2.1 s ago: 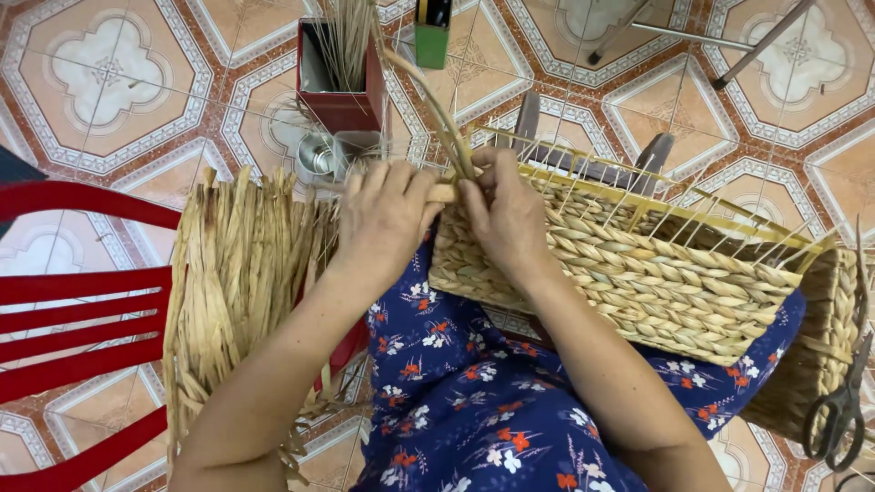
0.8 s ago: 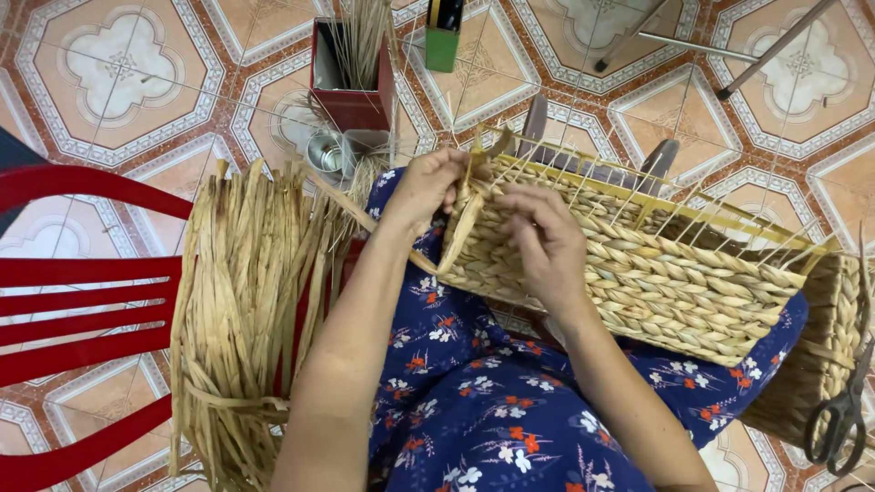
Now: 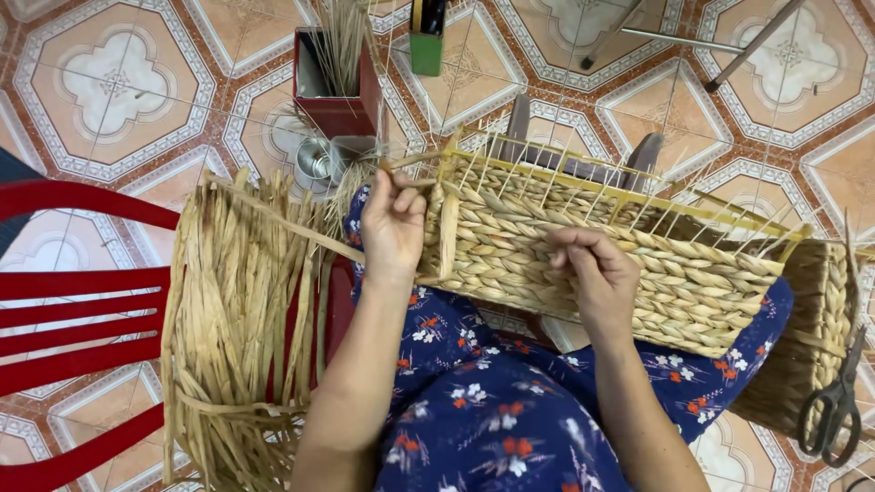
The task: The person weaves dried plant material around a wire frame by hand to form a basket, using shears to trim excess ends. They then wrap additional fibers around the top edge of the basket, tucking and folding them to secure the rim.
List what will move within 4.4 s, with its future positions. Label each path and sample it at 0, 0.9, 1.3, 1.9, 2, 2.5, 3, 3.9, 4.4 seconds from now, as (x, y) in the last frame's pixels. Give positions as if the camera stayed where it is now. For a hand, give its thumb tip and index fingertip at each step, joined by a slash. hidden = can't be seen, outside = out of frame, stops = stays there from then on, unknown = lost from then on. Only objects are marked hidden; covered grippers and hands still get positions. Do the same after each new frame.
long flat dried fiber strand: (358, 256) (382, 277) (374, 290) (361, 272) (359, 271) (346, 272) (346, 272) (347, 272) (364, 270)
short dried fiber end: (410, 161) hidden hidden (424, 204) (420, 200) (403, 181) (406, 171) (398, 182) (416, 210)
left hand: (376, 173)/(387, 167) (473, 291)/(491, 280) (456, 260)/(451, 242) (432, 185)/(434, 168) (425, 186)/(431, 173) (435, 191)/(438, 171) (433, 182)/(437, 186) (429, 195)/(435, 173) (453, 192)/(434, 187)
right hand: (575, 244)/(558, 236) (459, 232)/(460, 236) (470, 203)/(469, 203) (469, 262)/(470, 255) (471, 228)/(475, 233) (449, 191)/(440, 180) (453, 192)/(458, 183) (465, 206)/(459, 192) (493, 103)/(489, 108)

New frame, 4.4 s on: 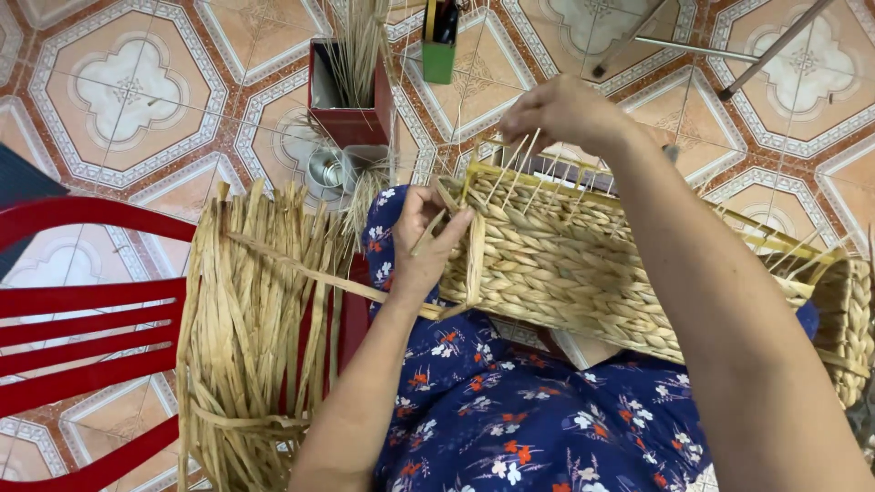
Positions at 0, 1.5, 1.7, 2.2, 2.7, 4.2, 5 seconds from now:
black metal shears: hidden hidden hidden hidden hidden outside (506, 224)
short dried fiber end: (431, 227) (416, 210) (424, 206) (430, 209) (434, 215) (427, 201) (414, 201)
left hand: (468, 210)/(449, 204) (439, 195)/(444, 201) (466, 188)/(469, 183) (457, 191)/(462, 204) (429, 191)/(451, 203) (420, 204)/(421, 193) (397, 206)/(400, 193)
right hand: (510, 122)/(505, 126) (507, 214)/(480, 200) (513, 225)/(486, 206) (500, 211)/(505, 218) (508, 216)/(496, 203) outside (555, 228)/(535, 194)

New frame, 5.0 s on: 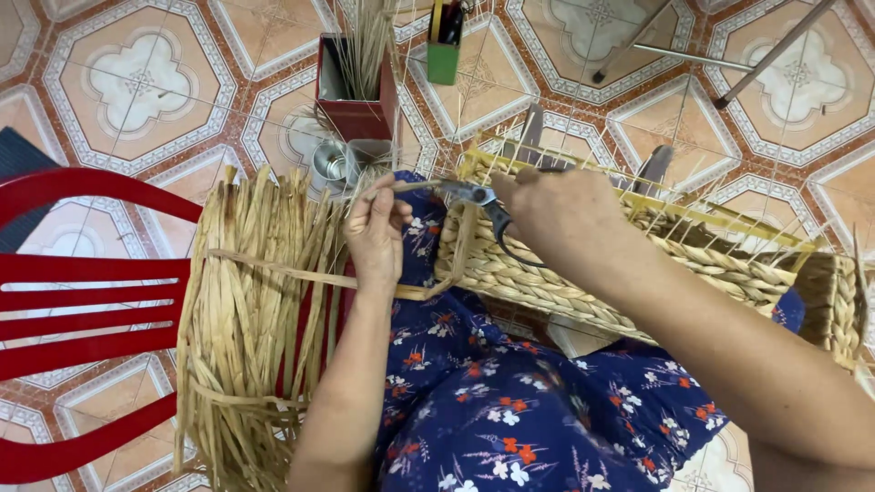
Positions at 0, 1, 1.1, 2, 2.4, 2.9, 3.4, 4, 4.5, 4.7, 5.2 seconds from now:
woven basket with yellow wire frame: (622, 250) (622, 250) (622, 250) (622, 250) (622, 250) (611, 259) (607, 249) (603, 253) (578, 272) (552, 274) (549, 278)
black metal shears: (492, 209) (481, 291) (481, 291) (527, 300) (854, 408) (832, 426) (828, 418) (873, 416) stops
long flat dried fiber strand: (347, 282) (313, 293) (312, 290) (315, 263) hidden hidden hidden hidden hidden hidden hidden
left hand: (386, 191)/(390, 179) (410, 230)/(406, 236) (406, 227)/(404, 235) (358, 256)/(364, 248) (334, 279)/(318, 275) (462, 231)/(447, 175) (438, 182)/(432, 174) (449, 192)/(478, 164) (653, 297)/(669, 252) (703, 326)/(695, 286) (715, 353)/(708, 323)
right hand: (539, 213)/(520, 180) (486, 302)/(470, 276) (487, 308)/(469, 281) (526, 317)/(516, 286) (857, 409)/(843, 399) (811, 428)/(835, 431) (801, 420)/(828, 437) (689, 297)/(751, 275) (755, 337)/(775, 317) (706, 363)/(758, 338) (689, 381)/(716, 362)

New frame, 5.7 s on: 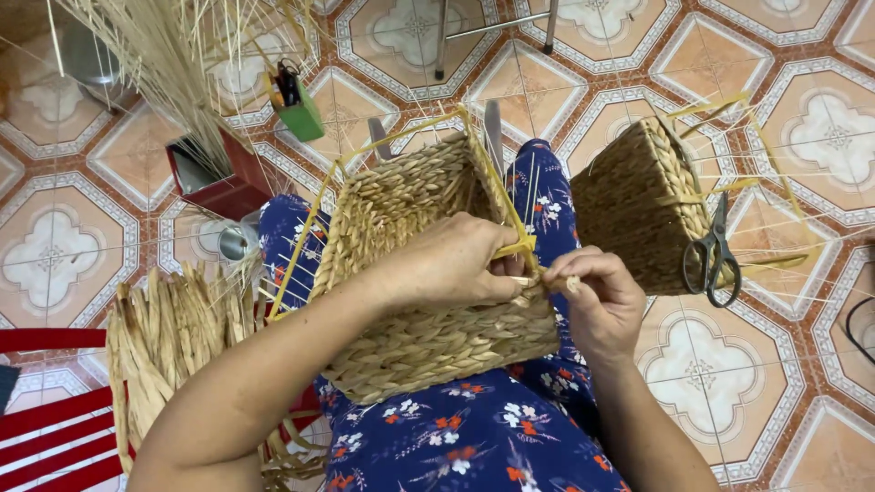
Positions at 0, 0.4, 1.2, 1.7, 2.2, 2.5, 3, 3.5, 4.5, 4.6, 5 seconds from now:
left hand: (515, 289)/(502, 272) (511, 303)/(507, 279) (513, 304)/(499, 289) (508, 300)/(503, 297) (508, 286)/(507, 282) (514, 237)/(513, 278) (453, 158)/(483, 186) (505, 277)/(514, 275) (502, 290)/(508, 278) (502, 291)/(506, 277) (502, 283)/(511, 277)
right hand: (570, 283)/(570, 273) (555, 289)/(558, 278) (550, 305)/(554, 293) (535, 296)/(546, 290) (526, 297)/(526, 290) (524, 294)/(532, 288) (520, 286)/(529, 282) (516, 282)/(528, 281) (508, 296)/(527, 289) (512, 302)/(533, 287) (523, 305)/(541, 292)

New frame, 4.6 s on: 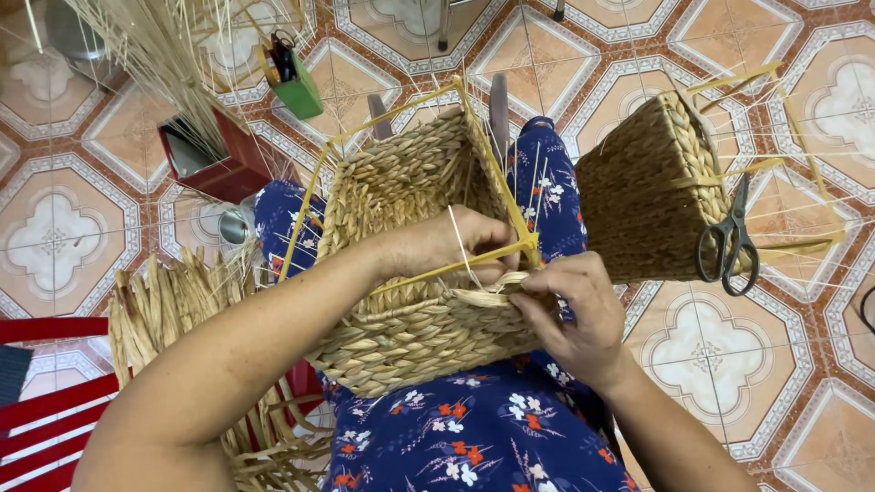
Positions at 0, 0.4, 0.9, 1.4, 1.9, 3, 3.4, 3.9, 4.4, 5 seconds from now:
woven basket with yellow wire frame: (422, 250) (420, 250) (419, 250) (420, 248) (421, 245) (420, 249) (422, 249) (408, 258) (449, 257) (451, 257)
left hand: (503, 280)/(508, 266) (503, 273)/(513, 266) (499, 280)/(517, 268) (499, 275)/(515, 269) (501, 264)/(504, 262) (490, 274)/(491, 266) (452, 208)/(446, 198) (304, 366)/(275, 307) (257, 305)/(255, 287) (209, 371)/(193, 373)
right hand: (514, 294)/(535, 279) (525, 296)/(544, 283) (518, 290)/(532, 287) (515, 285)/(526, 283) (526, 291)/(550, 268) (505, 285)/(513, 261) (539, 263)/(538, 259) (543, 258)/(536, 227) (570, 266)/(568, 224) (575, 261)/(577, 220)

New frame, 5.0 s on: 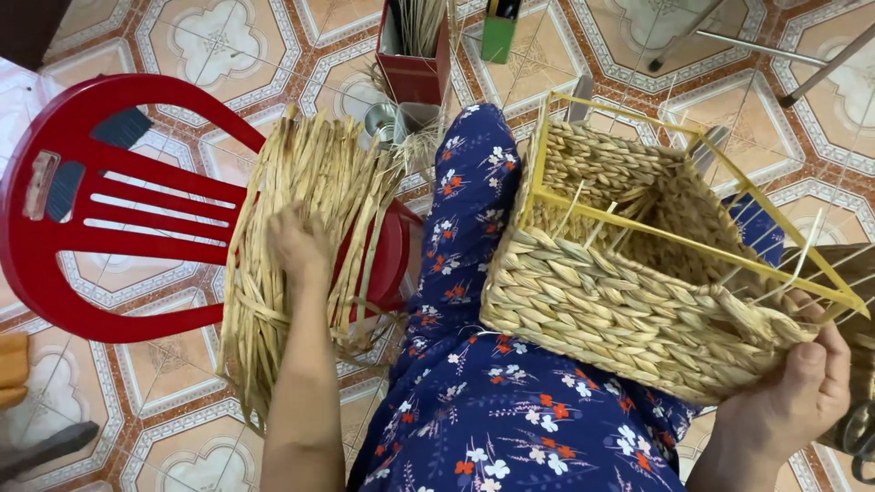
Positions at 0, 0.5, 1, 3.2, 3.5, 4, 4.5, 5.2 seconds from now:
woven basket with yellow wire frame: (654, 262) (658, 264) (654, 253) (656, 248) (666, 250) (670, 244) (655, 245) (663, 244)
thick dried fiber strand: (284, 219) (284, 193) (470, 193) hidden (873, 411) outside (818, 341) (820, 328)
left hand: (319, 216)/(305, 209) (289, 201)/(285, 203) (448, 203)/(455, 185) (747, 313)/(787, 306) (707, 316)/(734, 294) (719, 317)/(759, 287) (681, 256)/(681, 254) (666, 272)/(658, 256)
right hand: (816, 345)/(823, 308) (822, 349)/(820, 315) (748, 362)/(749, 340) unknown

